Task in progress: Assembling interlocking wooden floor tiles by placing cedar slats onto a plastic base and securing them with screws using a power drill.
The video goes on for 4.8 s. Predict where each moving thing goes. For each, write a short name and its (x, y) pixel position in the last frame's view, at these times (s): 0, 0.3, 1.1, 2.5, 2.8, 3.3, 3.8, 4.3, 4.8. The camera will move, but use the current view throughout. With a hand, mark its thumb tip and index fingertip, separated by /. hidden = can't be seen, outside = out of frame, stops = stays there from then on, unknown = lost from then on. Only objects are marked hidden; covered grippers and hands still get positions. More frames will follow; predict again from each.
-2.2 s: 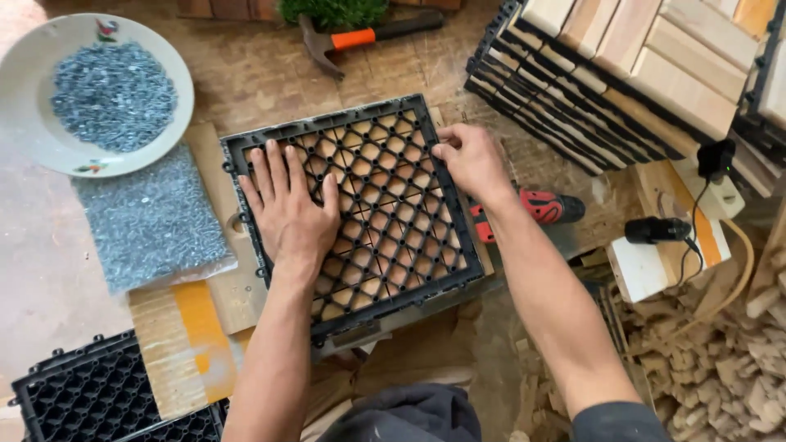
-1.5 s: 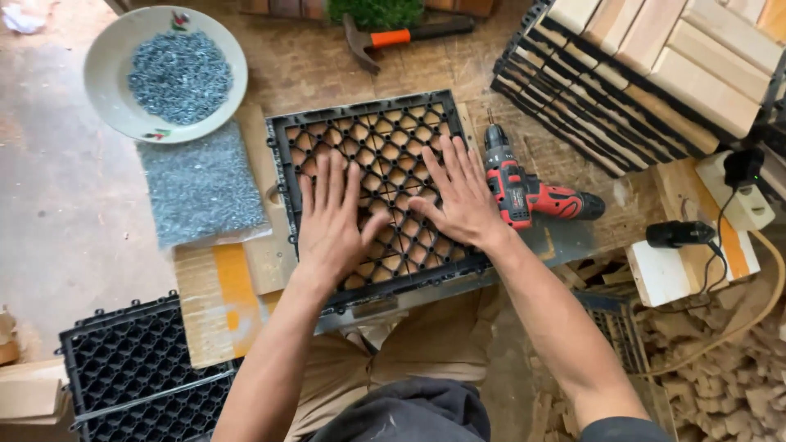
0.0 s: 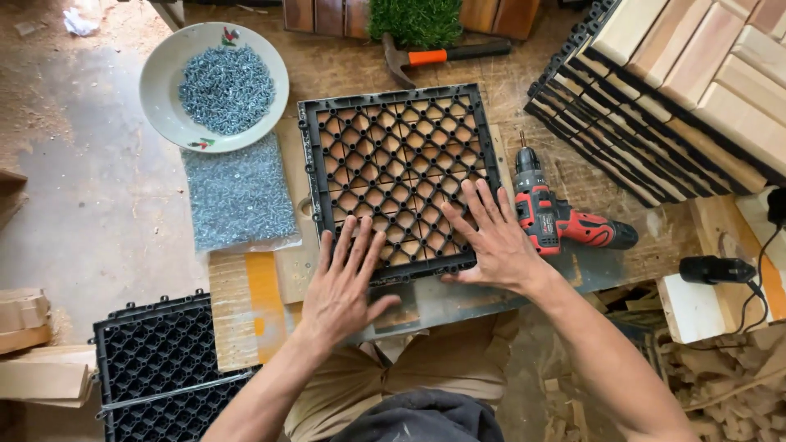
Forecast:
red and black cordless drill: (550, 217) (550, 217) (543, 221) (481, 207) (455, 196) (351, 183) (348, 178) (356, 181) (349, 230)
handful of small silver screws: hidden hidden hidden (213, 105) (213, 103) (217, 103) (215, 103) (227, 115) (270, 177)
left hand: (403, 298)/(384, 232) (402, 315)/(380, 236) (253, 116)/(245, 97) (223, 101)/(217, 95) (222, 100)/(227, 91) (224, 101)/(227, 91) (223, 98)/(223, 88) (226, 88)/(230, 90) (241, 140)/(265, 149)
right hand: (441, 279)/(441, 204) (456, 288)/(446, 213) (560, 241)/(560, 183) (489, 219)/(493, 158) (458, 207)/(456, 153) (359, 211)/(345, 134) (386, 196)/(359, 146) (388, 195)/(352, 125) (349, 244)/(343, 180)

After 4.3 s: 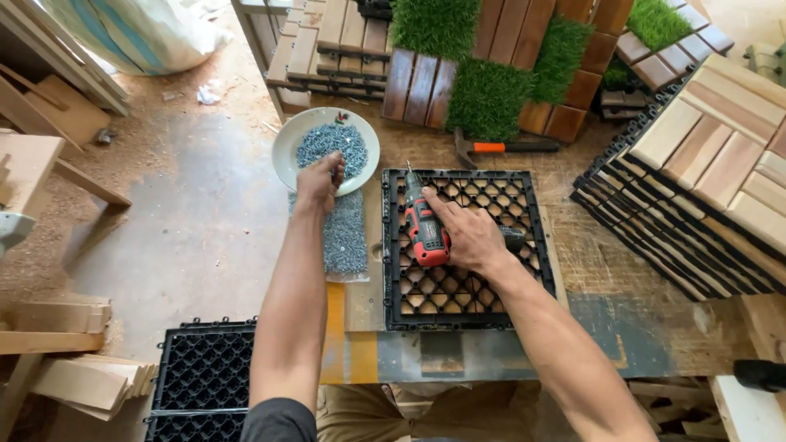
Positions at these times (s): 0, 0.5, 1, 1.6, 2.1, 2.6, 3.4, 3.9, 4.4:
red and black cordless drill: (429, 231) (443, 254) (455, 276) (497, 294) (456, 294) (438, 289) (548, 295) (606, 361) (596, 358)
handful of small silver screws: (332, 172) (361, 220) (376, 232) (383, 266) (395, 272) (399, 270) (406, 272) (457, 305) (457, 315)
left hand: (336, 153)/(337, 155) (347, 189)/(361, 198) (367, 203)/(380, 211) (383, 262)/(396, 244) (395, 254)/(409, 248) (399, 255)/(410, 245) (407, 257)/(408, 244) (463, 276)/(469, 282) (472, 284)/(480, 298)
right hand: (448, 249)/(428, 190) (424, 275)/(431, 222) (441, 295)/(444, 242) (506, 331)/(469, 272) (481, 327)/(439, 286) (468, 319)/(418, 282) (537, 340)/(509, 294) (571, 391)/(574, 336) (586, 394)/(575, 317)

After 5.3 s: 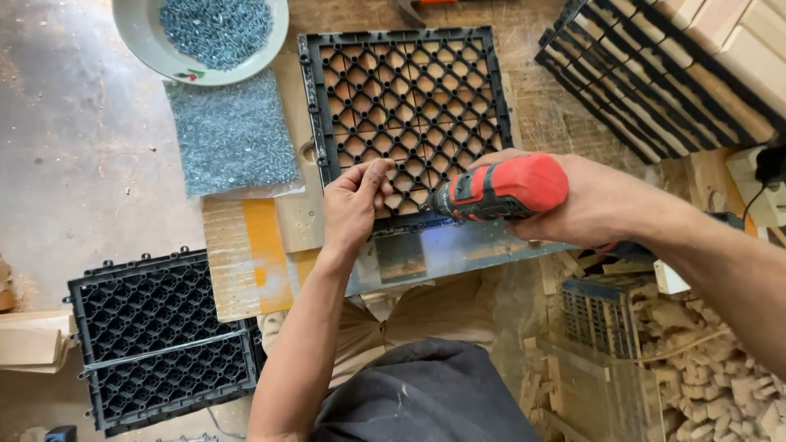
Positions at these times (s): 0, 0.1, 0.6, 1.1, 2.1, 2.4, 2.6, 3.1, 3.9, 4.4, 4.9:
red and black cordless drill: (504, 190) (498, 188) (482, 214) (619, 219) (596, 246) (593, 246) (590, 248) (583, 244) (531, 234) (515, 248) (512, 253)
handful of small silver screws: (375, 190) (373, 190) (378, 194) (430, 189) (446, 191) (445, 191) (443, 186) (448, 189) (416, 180) (410, 190) (253, 72)
left hand: (382, 164)/(394, 164) (381, 164)/(392, 163) (388, 169)/(391, 169) (432, 144)/(440, 158) (451, 148)/(463, 158) (446, 146)/(460, 156) (444, 143)/(455, 155) (478, 161)/(472, 169) (426, 141)/(429, 144) (398, 159)/(417, 154) (249, 47)/(252, 44)
right hand: (521, 235)/(469, 180) (515, 231)/(463, 171) (519, 229)/(444, 181) (571, 250)/(578, 230) (566, 272)/(583, 214) (559, 269)/(568, 229) (551, 268)/(567, 222) (535, 268)/(556, 208) (505, 247)/(495, 236) (516, 260)/(493, 247) (507, 268)/(490, 250)

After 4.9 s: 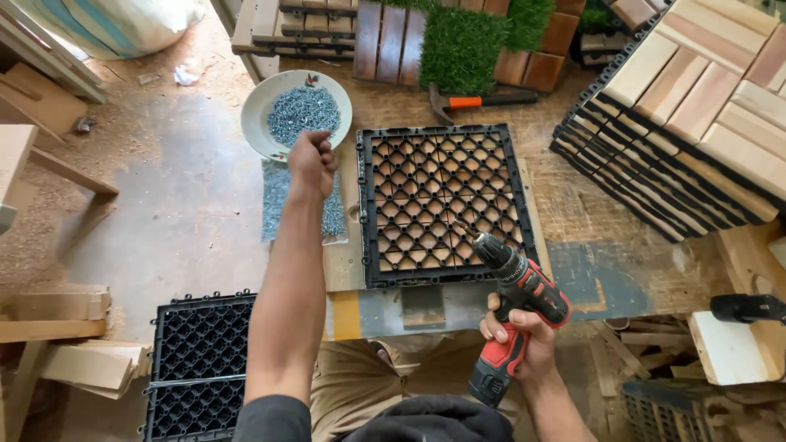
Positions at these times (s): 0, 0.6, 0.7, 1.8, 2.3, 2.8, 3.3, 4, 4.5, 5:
red and black cordless drill: (518, 302) (487, 284) (488, 285) (461, 310) (467, 315) (453, 304) (463, 229) (468, 214) (506, 224) (497, 226)
handful of small silver screws: (323, 152) (295, 114) hidden hidden hidden hidden hidden hidden hidden hidden
left hand: (323, 136)/(325, 135) (301, 100)/(283, 102) (309, 107)/(292, 101) (441, 174)/(439, 216) (473, 226)/(463, 252) (492, 218)/(474, 240) (473, 123)/(459, 145) (461, 112)/(452, 136) (444, 150)/(455, 128) (446, 163)/(461, 143)
right hand: (512, 315)/(499, 299) (482, 301)/(464, 279) (481, 301)/(464, 277) (461, 306)/(482, 280) (469, 301)/(496, 268) (459, 288)/(461, 281) (474, 236)/(463, 238) (460, 234)/(452, 216) (479, 253)/(463, 226) (459, 250)/(457, 226)

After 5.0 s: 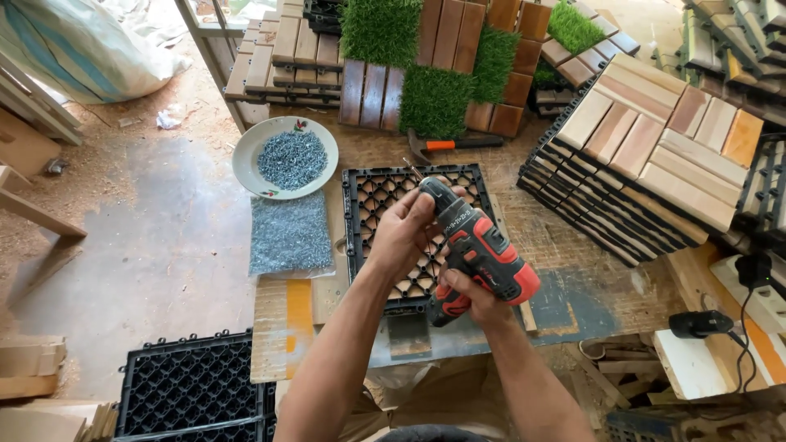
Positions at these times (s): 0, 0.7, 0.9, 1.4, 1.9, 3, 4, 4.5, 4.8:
red and black cordless drill: (479, 252) (464, 257) (462, 260) (470, 259) (470, 263) (480, 259) (476, 262) (474, 274) (482, 273)
left hand: (432, 196)/(444, 180) (456, 202)/(466, 216) (456, 202)/(462, 218) (463, 203)/(461, 220) (449, 212)/(469, 219) (467, 208)/(460, 220) (406, 193)/(443, 204) (426, 185)/(426, 211) (416, 230)/(390, 172)
right hand: (446, 275)/(443, 254) (427, 267)/(453, 220) (431, 265)/(466, 215) (434, 273)/(470, 226) (428, 285)/(488, 224) (448, 288)/(443, 279) (448, 294)/(438, 282) (438, 296)/(455, 258) (448, 290)/(470, 233)

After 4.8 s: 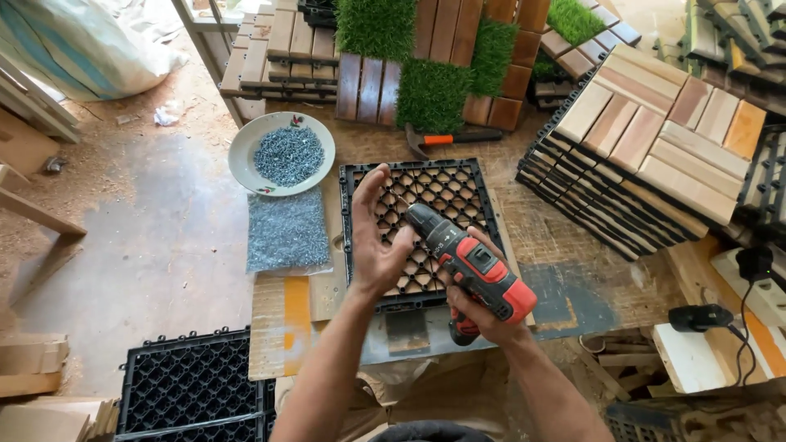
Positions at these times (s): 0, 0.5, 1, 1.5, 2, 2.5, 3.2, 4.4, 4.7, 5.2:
red and black cordless drill: (476, 270) (470, 277) (466, 280) (460, 287) (460, 283) (465, 278) (463, 284) (502, 273) (508, 272) (475, 267)
left hand: (409, 228)/(382, 170) (423, 234)/(436, 222) (415, 266)/(422, 246) (402, 277)/(418, 261) (420, 258)/(435, 240) (430, 229)/(439, 228) (424, 257)/(433, 244) (297, 175)/(291, 161) (296, 171)/(292, 165) (287, 158)/(282, 151)
right hand: (443, 287)/(464, 230) (442, 302)/(457, 246) (438, 305)/(445, 254) (438, 309)/(440, 259) (441, 299)/(451, 242) (431, 298)/(453, 235) (439, 300)/(450, 248) (474, 294)/(498, 234) (486, 294)/(511, 233) (455, 289)/(474, 230)

